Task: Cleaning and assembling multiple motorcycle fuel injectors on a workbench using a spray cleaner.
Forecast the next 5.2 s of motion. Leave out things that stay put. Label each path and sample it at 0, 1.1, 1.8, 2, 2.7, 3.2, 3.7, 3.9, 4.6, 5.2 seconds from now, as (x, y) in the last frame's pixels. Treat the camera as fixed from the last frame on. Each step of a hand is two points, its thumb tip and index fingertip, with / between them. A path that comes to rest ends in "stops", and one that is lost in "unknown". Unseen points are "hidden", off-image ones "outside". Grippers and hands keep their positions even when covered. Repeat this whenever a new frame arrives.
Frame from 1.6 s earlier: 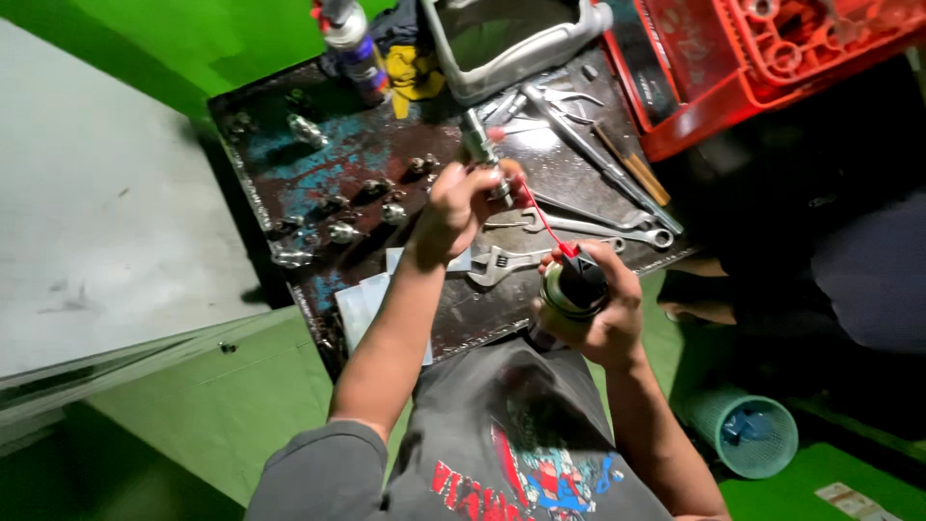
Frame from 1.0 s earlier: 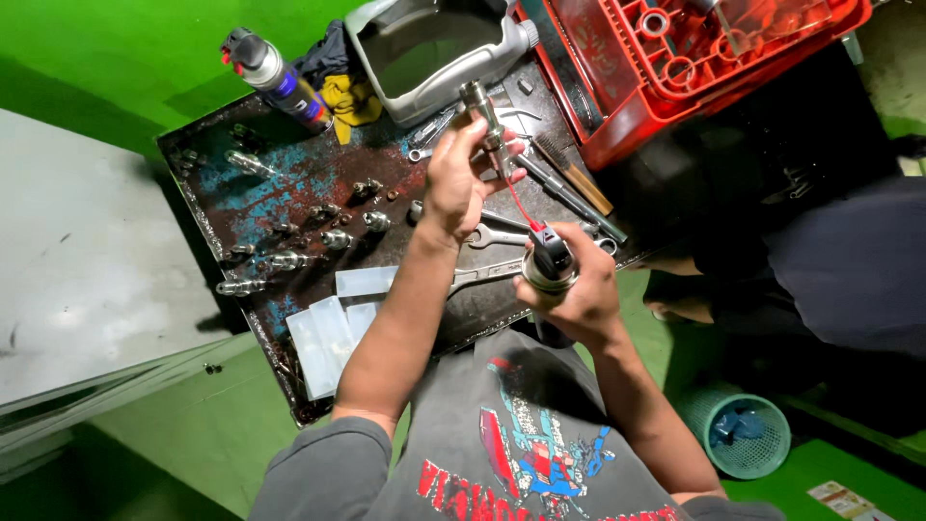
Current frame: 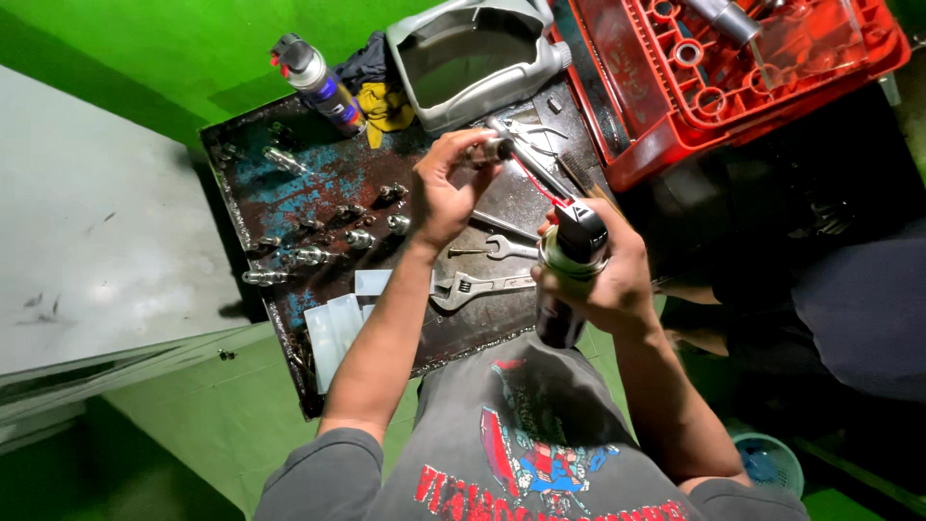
black spray can with red straw: (569, 278) (558, 297) (533, 291) (533, 291) (542, 300) (532, 296) (528, 298) (527, 296) (528, 298) (539, 299)
metal fuel injector body: (489, 151) (473, 155) (482, 164) (480, 165) (463, 149) (449, 144) (437, 147) (436, 143) (446, 164) (450, 167)
left hand: (505, 166)/(492, 137) (488, 165)/(475, 127) (478, 180)/(454, 125) (483, 182)/(454, 125) (477, 170)/(461, 150) (471, 167)/(442, 146) (463, 169)/(436, 151) (457, 169)/(426, 146) (460, 168)/(456, 166) (466, 173)/(458, 167)
right hand: (536, 274)/(553, 218) (523, 289)/(544, 240) (499, 292)/(517, 240) (500, 289)/(518, 239) (505, 301)/(526, 253) (498, 291)/(517, 243) (499, 297)/(511, 246) (499, 293)/(513, 242) (493, 295)/(510, 246) (509, 299)/(521, 249)

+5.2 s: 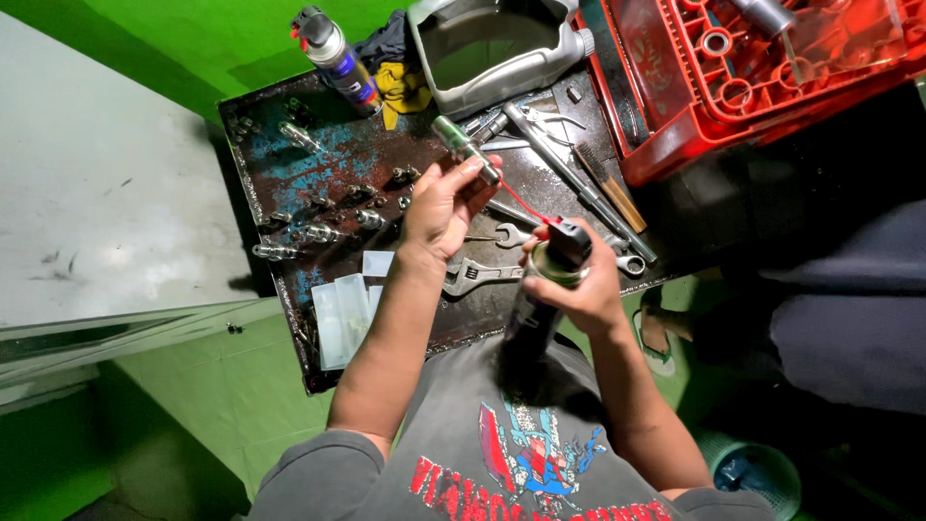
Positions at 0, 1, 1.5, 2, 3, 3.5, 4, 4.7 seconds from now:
black spray can with red straw: (547, 288) (553, 293) (541, 302) (535, 320) (609, 300) (407, 98) (396, 136) (396, 136)
metal fuel injector body: (464, 151) (467, 149) (361, 140) (316, 151) (243, 169) stops
left hand: (481, 158)/(472, 152) (479, 158)/(470, 156) (374, 160)/(367, 155) (241, 158)/(246, 147) (423, 235)/(397, 230) (460, 283)/(450, 266) (430, 314)/(428, 311) (365, 305)/(361, 293)
right hand: (516, 286)/(532, 237) (526, 282)/(544, 240) (509, 310)/(533, 251) (516, 312)/(541, 276) (592, 277)/(638, 252) (394, 117)/(398, 87) (383, 113)/(414, 55) (430, 280)/(422, 248)

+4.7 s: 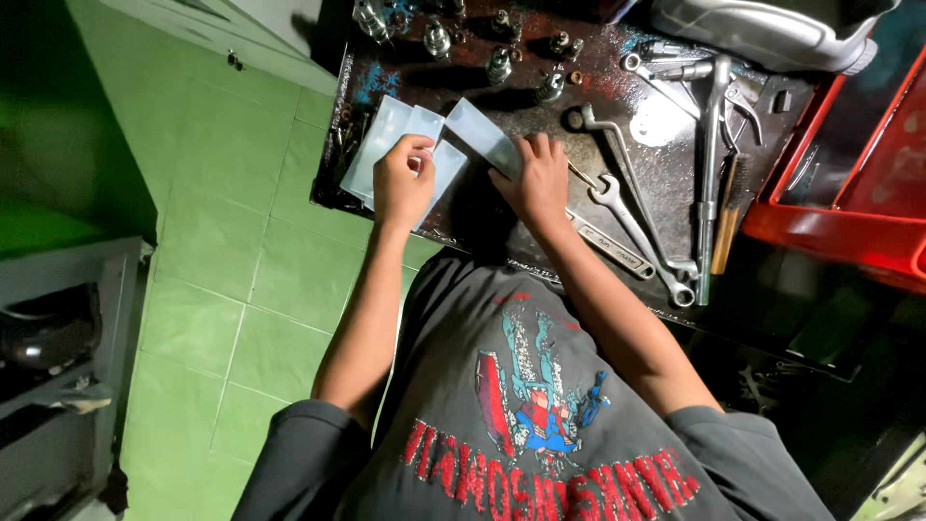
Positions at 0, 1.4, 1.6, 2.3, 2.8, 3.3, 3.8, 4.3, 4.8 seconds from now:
translucent plastic case body: (476, 129) (494, 146) (493, 149) (539, 197) (563, 193) (554, 192) (560, 184) (540, 165) (575, 196)
translucent plastic case cap: (505, 156) (461, 116) (449, 111) (490, 179) (493, 181) (491, 181) (506, 163) (487, 157) (526, 179)
left hand: (427, 161)/(431, 146) (493, 134)/(473, 101) (475, 121)/(460, 96) (493, 215)/(541, 191) (508, 224)/(542, 185) (502, 212)/(528, 183) (514, 205)/(541, 187) (504, 188)/(524, 143) (504, 162)/(557, 154)
right hand: (495, 179)/(513, 143) (491, 176)/(502, 175) (482, 173)/(518, 163) (502, 210)/(559, 172) (508, 218)/(567, 171) (510, 220)/(562, 169) (504, 207)/(563, 157) (521, 181)/(550, 166) (528, 213)/(568, 134)

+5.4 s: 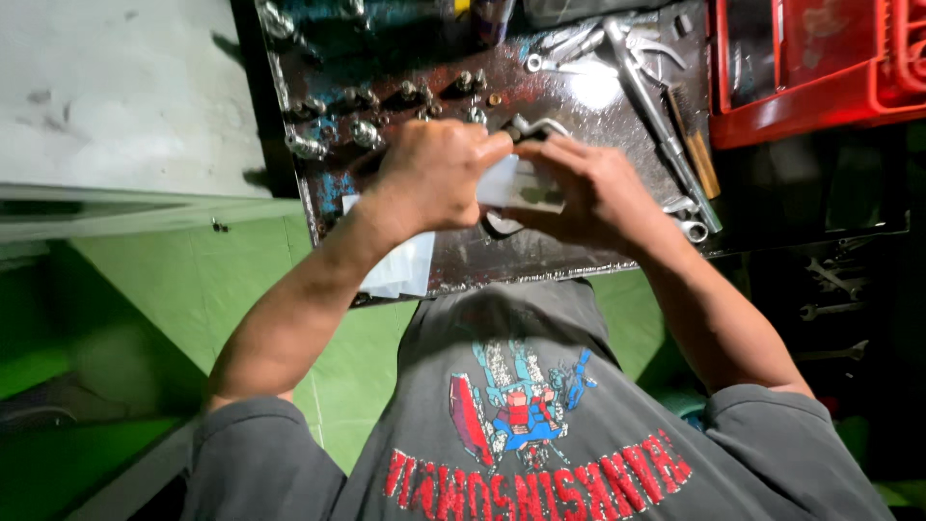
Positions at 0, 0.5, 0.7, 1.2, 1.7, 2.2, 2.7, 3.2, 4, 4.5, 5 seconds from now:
translucent plastic case body: (524, 184) (413, 139) (419, 147) (425, 135) (430, 143) (438, 134) (464, 141) (461, 136) (490, 129) (440, 134) (485, 169)
translucent plastic case cap: (488, 179) (396, 188) (401, 195) (413, 185) (422, 192) (434, 191) (451, 196) (447, 197) (469, 192) (429, 194) (461, 206)
small thin metal blade: hidden hidden hidden hidden (476, 194) (468, 167) (467, 179) (488, 181) (486, 176) (490, 212) hidden
left hand: (456, 180)/(495, 162) (434, 199)/(390, 176) (439, 209)/(399, 179) (445, 192)/(404, 173) (461, 201)/(410, 176) (473, 192)/(419, 154) (479, 196)/(445, 154) (487, 187)/(436, 147) (498, 194)/(473, 138) (454, 177)/(440, 154) (481, 228)/(460, 190)
right hand: (512, 215)/(513, 156) (482, 246)/(487, 239) (480, 245)/(482, 236) (477, 249)/(480, 244) (489, 201)/(479, 193) (486, 168)/(474, 162) (481, 185)/(477, 181) (492, 176)/(496, 167) (502, 180)/(502, 174) (493, 220)/(494, 212) (476, 182)/(477, 179)

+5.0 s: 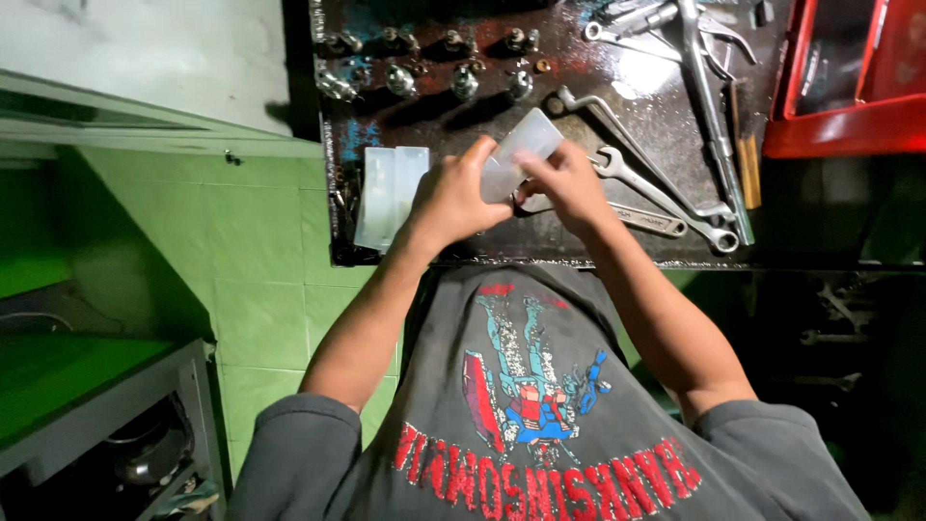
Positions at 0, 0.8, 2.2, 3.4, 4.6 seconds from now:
translucent plastic case body: (530, 143) (548, 157) (504, 149) (512, 143) (511, 164)
translucent plastic case cap: (498, 178) (529, 193) (458, 100) (450, 59) (365, 51)
left hand: (515, 205)/(500, 162) (540, 216)/(519, 181) (480, 75)/(507, 99) (464, 8)/(490, 33) outside
right hand: (518, 156)/(518, 152) (552, 136)/(539, 161) (492, 187)/(520, 126) (501, 191)/(533, 137) (516, 220)/(536, 154)

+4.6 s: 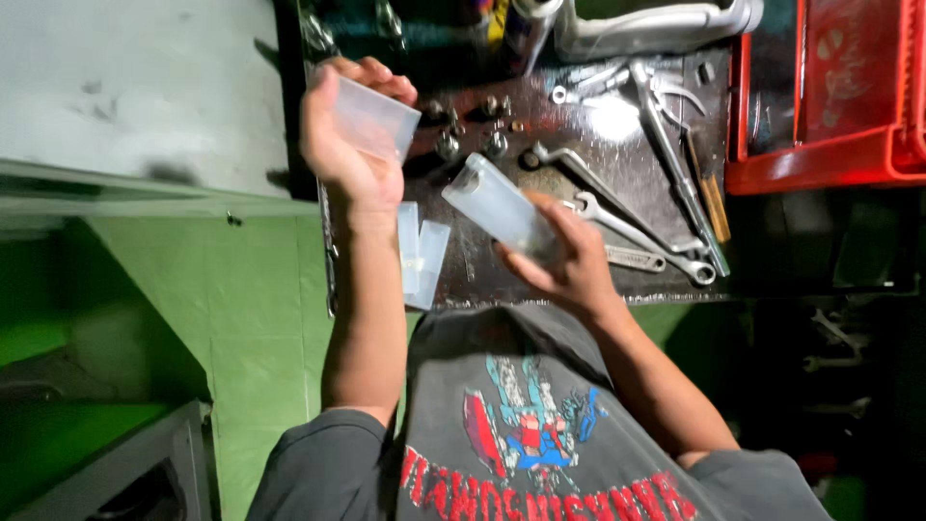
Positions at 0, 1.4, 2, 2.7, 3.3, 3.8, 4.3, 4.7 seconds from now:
translucent plastic case body: (499, 207) (596, 212) (534, 234) (567, 241) (603, 250) stops
translucent plastic case cap: (372, 120) (493, 269) stops
left hand: (332, 77)/(356, 74) (538, 207)/(551, 197) (489, 211)/(489, 200) (485, 210)/(489, 200) (482, 211)/(485, 201) (485, 218)/(486, 201) (494, 216)/(500, 204) (485, 224)/(482, 197)
right hand: (506, 255)/(520, 198) (585, 237)/(610, 205) (546, 260)/(550, 221) (570, 253)/(581, 223) (534, 238)/(537, 225) stops

